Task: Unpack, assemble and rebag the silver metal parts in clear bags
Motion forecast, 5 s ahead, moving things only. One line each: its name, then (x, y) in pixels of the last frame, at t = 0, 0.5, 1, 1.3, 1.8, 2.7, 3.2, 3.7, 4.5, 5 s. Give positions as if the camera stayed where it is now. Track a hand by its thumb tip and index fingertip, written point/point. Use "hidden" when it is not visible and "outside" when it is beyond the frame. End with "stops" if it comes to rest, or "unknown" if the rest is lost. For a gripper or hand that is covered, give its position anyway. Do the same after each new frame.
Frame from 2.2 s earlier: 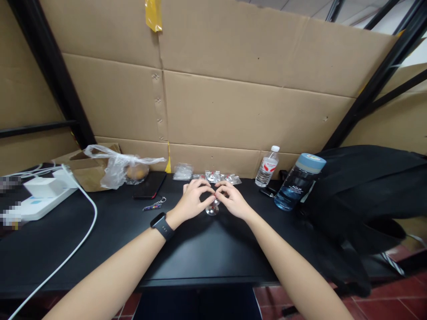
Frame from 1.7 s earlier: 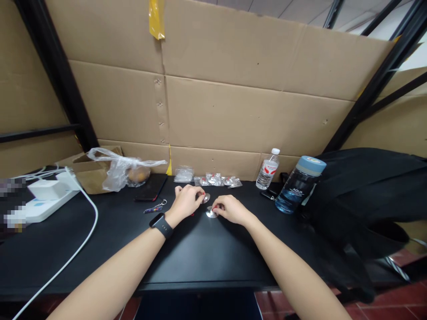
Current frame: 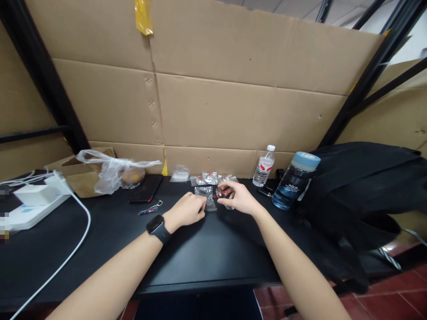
silver metal disc with red piece: (222, 193) (220, 207) (211, 206) hidden hidden hidden hidden hidden hidden hidden
silver metal disc with red piece: (220, 193) (219, 208) (209, 207) hidden hidden hidden hidden hidden hidden hidden
small clear plastic bag: (205, 196) (204, 200) (205, 203) (206, 205) (208, 199) (204, 199) (207, 198) (208, 192) hidden hidden
left hand: (202, 209)/(203, 211) (202, 224)/(212, 222) (203, 225)/(214, 223) (200, 220)/(211, 221) (203, 203)/(204, 205) (199, 201)/(201, 203) (199, 196)/(200, 200) (201, 193)/(200, 199) (188, 203)/(187, 206) (201, 196)/(202, 196)
right hand: (219, 202)/(218, 188) (216, 219)/(218, 210) (215, 211)/(214, 204) (209, 203)/(210, 196) (217, 202)/(214, 202) (213, 200)/(210, 200) (211, 195)/(212, 195) (211, 196)/(211, 197) (229, 206)/(225, 194) (225, 206)/(220, 194)

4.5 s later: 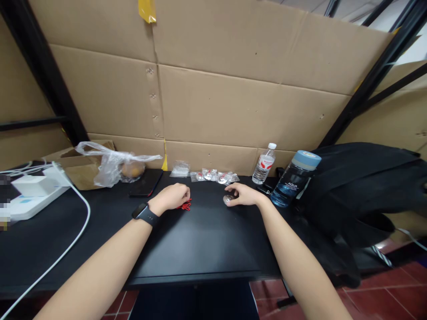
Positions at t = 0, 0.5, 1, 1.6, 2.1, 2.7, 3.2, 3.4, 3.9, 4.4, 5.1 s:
silver metal disc: (230, 197) (226, 192) (210, 186) (207, 187) (209, 197) (208, 203) (208, 207) stops
small red piece: hidden (197, 189) (205, 187) (205, 187) (210, 192) (209, 199) (210, 204) stops
silver metal disc: hidden hidden hidden hidden hidden hidden (229, 200) (228, 200) (209, 186) stops
left hand: (188, 198)/(187, 202) (201, 192)/(202, 192) (207, 189)/(209, 189) (206, 189)/(208, 189) (208, 190)/(210, 188) (209, 200)/(210, 200) (185, 198)/(188, 197) (187, 199)/(187, 201) (206, 188)/(207, 188) stops
right hand: (229, 202)/(225, 191) (225, 202)/(220, 190) (208, 196)/(210, 181) (209, 191)/(211, 189) (212, 191)/(212, 196) (215, 196)/(214, 196) (231, 208)/(223, 199) (230, 205)/(224, 198) (210, 195)/(209, 181) (207, 196)/(209, 182) (207, 195)/(212, 191)

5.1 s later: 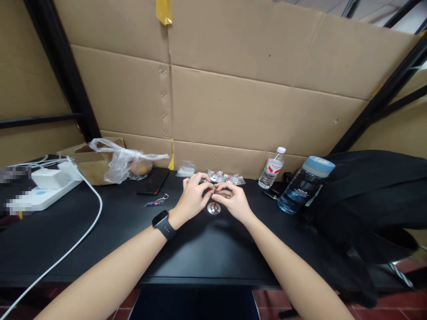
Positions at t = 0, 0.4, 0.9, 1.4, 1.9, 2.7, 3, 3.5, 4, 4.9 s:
silver metal disc: (213, 208) (213, 208) (213, 208) (213, 208) (218, 191) (217, 196) (219, 193) (230, 188) (227, 202) (217, 207)
small red piece: (215, 206) (215, 206) (215, 205) (215, 204) (221, 189) (222, 196) (223, 193) hidden hidden hidden
silver metal disc: (214, 189) (215, 190) (213, 198) (210, 193) (213, 191) (214, 196) (215, 193) (226, 188) (224, 202) (215, 209)
small red piece: (211, 189) (214, 190) (216, 195) (206, 192) (209, 189) (209, 196) (211, 194) (221, 190) hidden hidden
small clear plastic bag: hidden hidden hidden (187, 168) (187, 168) (188, 169) (189, 169) (210, 194) (208, 196) (208, 198)
left hand: (212, 191)/(213, 190) (211, 187)/(213, 187) (217, 200)/(217, 196) (208, 191)/(208, 193) (214, 191)/(213, 192) (188, 181)/(190, 178) (189, 178)/(192, 174) (214, 214)/(216, 212) (209, 219)/(220, 214) (207, 226)/(220, 221)
right hand: (214, 197)/(219, 193) (218, 191)/(216, 196) (218, 193)/(218, 200) (216, 208)/(214, 207) (218, 192)/(218, 192) (214, 203)/(214, 190) (216, 202)/(215, 188) (225, 196)/(224, 184) (221, 209)/(222, 201) (218, 214)/(216, 205)

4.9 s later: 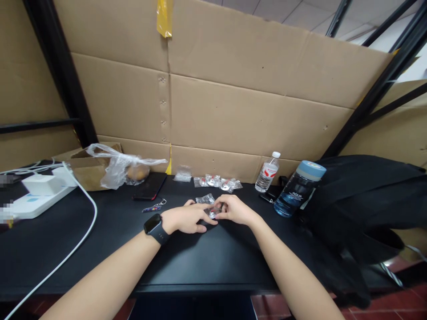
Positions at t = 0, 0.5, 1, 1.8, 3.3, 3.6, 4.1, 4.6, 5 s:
small clear plastic bag: (206, 203) (212, 206) (212, 202) (211, 204) (215, 191) (212, 188) stops
silver metal disc: hidden hidden hidden hidden hidden hidden (232, 207) (224, 200) (215, 193)
small red piece: hidden hidden hidden hidden hidden hidden hidden (198, 199) (209, 194)
left hand: (205, 231)/(218, 225) (204, 221)/(211, 217) (204, 203)/(205, 204) (209, 208)/(209, 203) (213, 203)/(216, 197) (191, 196)/(193, 197) (187, 208)/(188, 211) (199, 200)/(196, 201) (212, 196)/(212, 195)
right hand: (216, 218)/(214, 209) (211, 209)/(211, 201) (217, 206)/(216, 207) (217, 212)/(214, 205) (221, 199)/(217, 197) (222, 200)/(219, 195) (232, 215)/(226, 205) (224, 206)/(220, 197) (215, 202)/(215, 188)

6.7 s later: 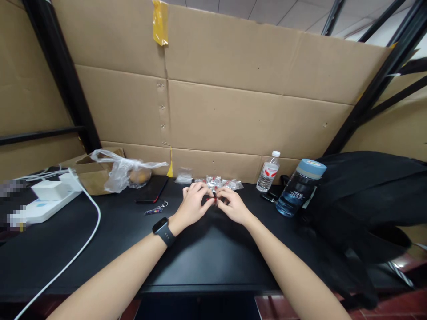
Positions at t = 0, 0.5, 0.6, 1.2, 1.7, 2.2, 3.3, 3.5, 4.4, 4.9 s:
silver metal disc: (214, 199) (214, 203) (215, 204) (213, 208) (213, 211) (208, 213) stops
small red piece: (216, 201) (216, 205) (217, 206) (217, 209) (214, 207) (209, 211) stops
silver metal disc: hidden hidden hidden hidden (232, 209) (233, 208) (221, 194) (215, 195) stops
left hand: (213, 198)/(213, 197) (216, 208)/(217, 205) (215, 210)/(217, 206) (214, 213)/(218, 211) (214, 206)/(215, 209) (193, 198)/(199, 196) (209, 200)/(209, 201) (210, 197)/(211, 197) stops
right hand: (217, 202)/(215, 203) (218, 206)/(218, 207) (219, 207)/(219, 208) (222, 209)/(222, 210) (234, 218)/(226, 205) (234, 215)/(229, 202) (220, 204)/(220, 191) (215, 204)/(216, 191) (212, 201)/(214, 198) (216, 199)/(215, 201)

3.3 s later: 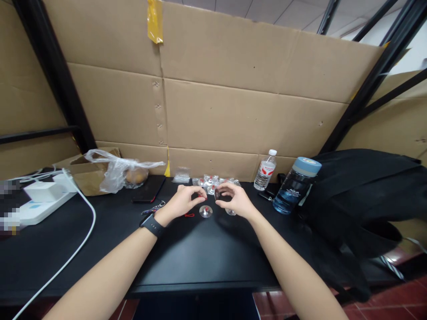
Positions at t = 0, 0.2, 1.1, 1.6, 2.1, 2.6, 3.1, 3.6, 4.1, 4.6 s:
silver metal disc: (218, 193) (211, 193) (209, 193) (210, 194) (208, 199) (197, 197) (197, 204) (198, 204) (198, 204) hidden
small red piece: (202, 195) (207, 194) (206, 193) (210, 195) (213, 199) (195, 195) (197, 201) (199, 203) (199, 203) hidden
small clear plastic bag: hidden hidden hidden hidden hidden (181, 174) (181, 174) (181, 174) (182, 174) (202, 188)
left hand: (206, 199)/(206, 200) (207, 196)/(208, 196) (207, 195)/(208, 195) (209, 196)/(210, 197) (212, 203)/(214, 200) (202, 195)/(202, 197) (198, 194)/(198, 197) (181, 187)/(184, 184) (181, 186)/(185, 182) (202, 200)/(210, 198)
right hand: (218, 203)/(217, 190) (212, 203)/(213, 189) (209, 200)/(211, 196) (213, 197)/(212, 199) (217, 198)/(216, 200) (223, 206)/(220, 201) (211, 215)/(204, 202) (212, 216)/(204, 208) (211, 217)/(203, 210) (212, 215)/(207, 215)

